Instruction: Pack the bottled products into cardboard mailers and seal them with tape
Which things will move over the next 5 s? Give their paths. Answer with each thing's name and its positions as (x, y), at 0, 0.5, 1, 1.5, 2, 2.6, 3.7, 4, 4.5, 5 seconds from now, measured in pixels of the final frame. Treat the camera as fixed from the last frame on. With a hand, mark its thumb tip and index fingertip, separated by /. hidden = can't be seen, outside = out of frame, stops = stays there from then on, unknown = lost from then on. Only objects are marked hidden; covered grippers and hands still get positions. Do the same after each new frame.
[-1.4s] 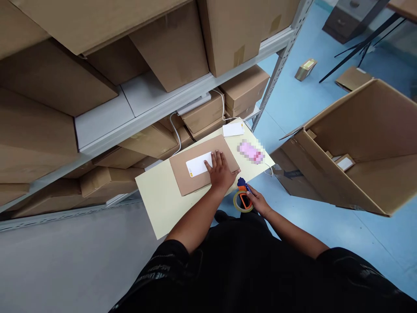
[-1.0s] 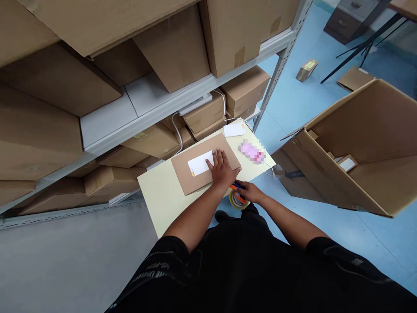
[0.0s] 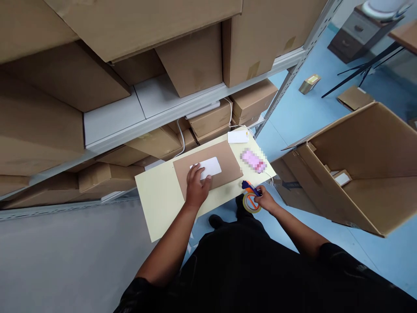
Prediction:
taped cardboard mailer box: (207, 170) (207, 169) (208, 170) (208, 170) (196, 176) (202, 183) (203, 186) stops
orange and blue tape dispenser: (251, 198) (247, 182) stops
left hand: (208, 176)/(205, 168) (194, 181)/(179, 172) (191, 181)/(175, 175) (185, 185)/(186, 179) (176, 194)/(171, 185) (185, 216)/(177, 204) (172, 169)/(173, 166) (214, 143)/(216, 143) (231, 138)/(229, 137) (237, 133)/(233, 135)
right hand: (255, 199)/(254, 190) (250, 181)/(252, 178) (248, 177)/(249, 171) (236, 163)/(234, 163) (224, 172)/(222, 165) (233, 191)/(228, 183) (244, 144)/(244, 141) (245, 139)/(246, 135) (245, 138)/(245, 136) (243, 136)/(243, 136)

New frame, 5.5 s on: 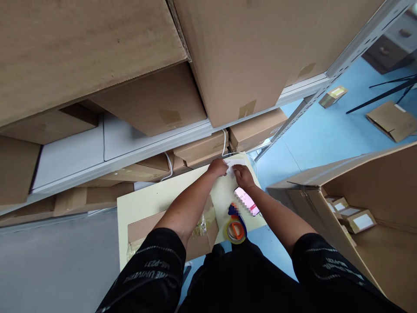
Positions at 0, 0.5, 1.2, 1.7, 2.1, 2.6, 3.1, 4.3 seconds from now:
white adhesive label: (232, 165) (221, 170) (216, 171) (215, 170) (208, 173) (196, 179) (162, 199) outside
left hand: (229, 169)/(228, 168) (218, 171)/(216, 173) (209, 175)/(206, 176) (207, 173)/(205, 174) (199, 176)/(197, 176) (186, 182)/(187, 182) (150, 222)/(155, 215) outside
right hand: (236, 170)/(231, 168) (233, 172)/(231, 165) (232, 173)/(227, 162) (231, 174)/(224, 161) (232, 174)/(224, 161) (232, 173)/(229, 161) (167, 210)/(174, 200) outside

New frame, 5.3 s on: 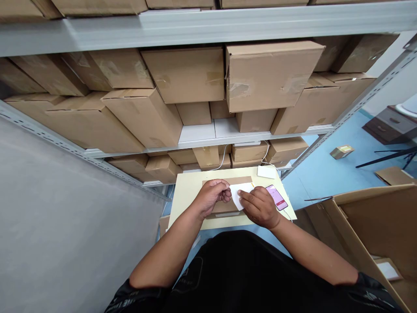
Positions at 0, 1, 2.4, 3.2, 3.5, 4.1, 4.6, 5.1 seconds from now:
white adhesive label: (240, 193) (232, 196) (210, 191) (217, 188) (223, 191) (226, 190) stops
left hand: (230, 186)/(229, 190) (231, 193)/(232, 196) (141, 226)/(138, 229) (215, 198)/(215, 203) (214, 198)/(213, 203) (214, 194)/(214, 201) (214, 196)/(213, 200) (226, 195)/(229, 194)
right hand: (244, 202)/(238, 204) (233, 192)/(234, 195) (214, 185)/(217, 189) (221, 185)/(224, 188) (231, 197)/(233, 202) (240, 195)/(242, 200) (241, 194)/(242, 197) (235, 195)/(229, 189)

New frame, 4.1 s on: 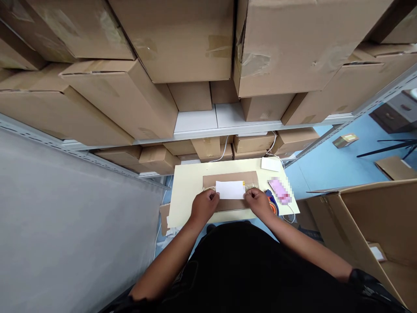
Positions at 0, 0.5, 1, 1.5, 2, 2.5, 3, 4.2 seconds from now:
taped cardboard mailer box: (231, 191) (231, 191) (231, 191) (231, 191) (231, 191) (231, 191) (231, 192) (221, 190)
white adhesive label: (230, 190) (230, 189) (232, 188) (230, 190) (230, 190) (230, 190) (231, 190) (223, 183)
left hand: (217, 194)/(216, 201) (216, 194)/(215, 197) (229, 193)/(232, 191) (225, 193)/(229, 191) (221, 195)/(224, 190) (216, 198)/(219, 190) (203, 198)/(208, 196) (190, 199)/(197, 192)
right hand: (246, 194)/(248, 200) (245, 192)/(246, 194) (239, 193)/(232, 186) (239, 194)/(232, 189) (242, 196)/(236, 188) (250, 195)/(248, 182) (262, 195)/(253, 193) (254, 194)/(249, 190)

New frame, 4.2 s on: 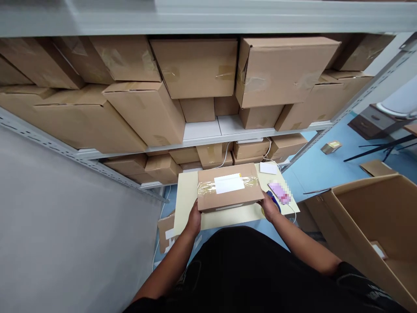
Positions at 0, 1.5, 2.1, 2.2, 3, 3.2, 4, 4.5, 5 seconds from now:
taped cardboard mailer box: (229, 186) (305, 218) (360, 226) (369, 227) (387, 227) (379, 224) (354, 209) stops
white adhesive label: (229, 183) (305, 213) (362, 223) (372, 223) (387, 225) (382, 220) (353, 207) stops
left hand: (200, 198)/(205, 193) (307, 229)/(306, 222) (378, 210)/(376, 208) (388, 204)/(386, 203) outside outside outside (407, 193)/(395, 199) (378, 205)/(365, 208)
right hand: (258, 191)/(252, 188) (401, 287)/(381, 271) outside outside outside outside outside outside outside

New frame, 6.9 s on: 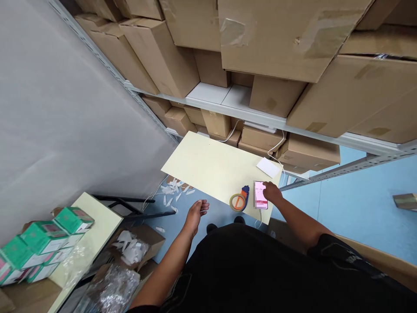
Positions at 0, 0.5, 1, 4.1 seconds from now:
green product box: (44, 237) (44, 237) (44, 237) (32, 253)
left hand: (202, 199)/(207, 202) (196, 201)/(202, 203) (163, 228)/(173, 225) (54, 256)/(56, 252)
right hand: (265, 191)/(263, 184) (251, 183)/(249, 178) (217, 188)/(215, 184) (64, 249)/(68, 243)

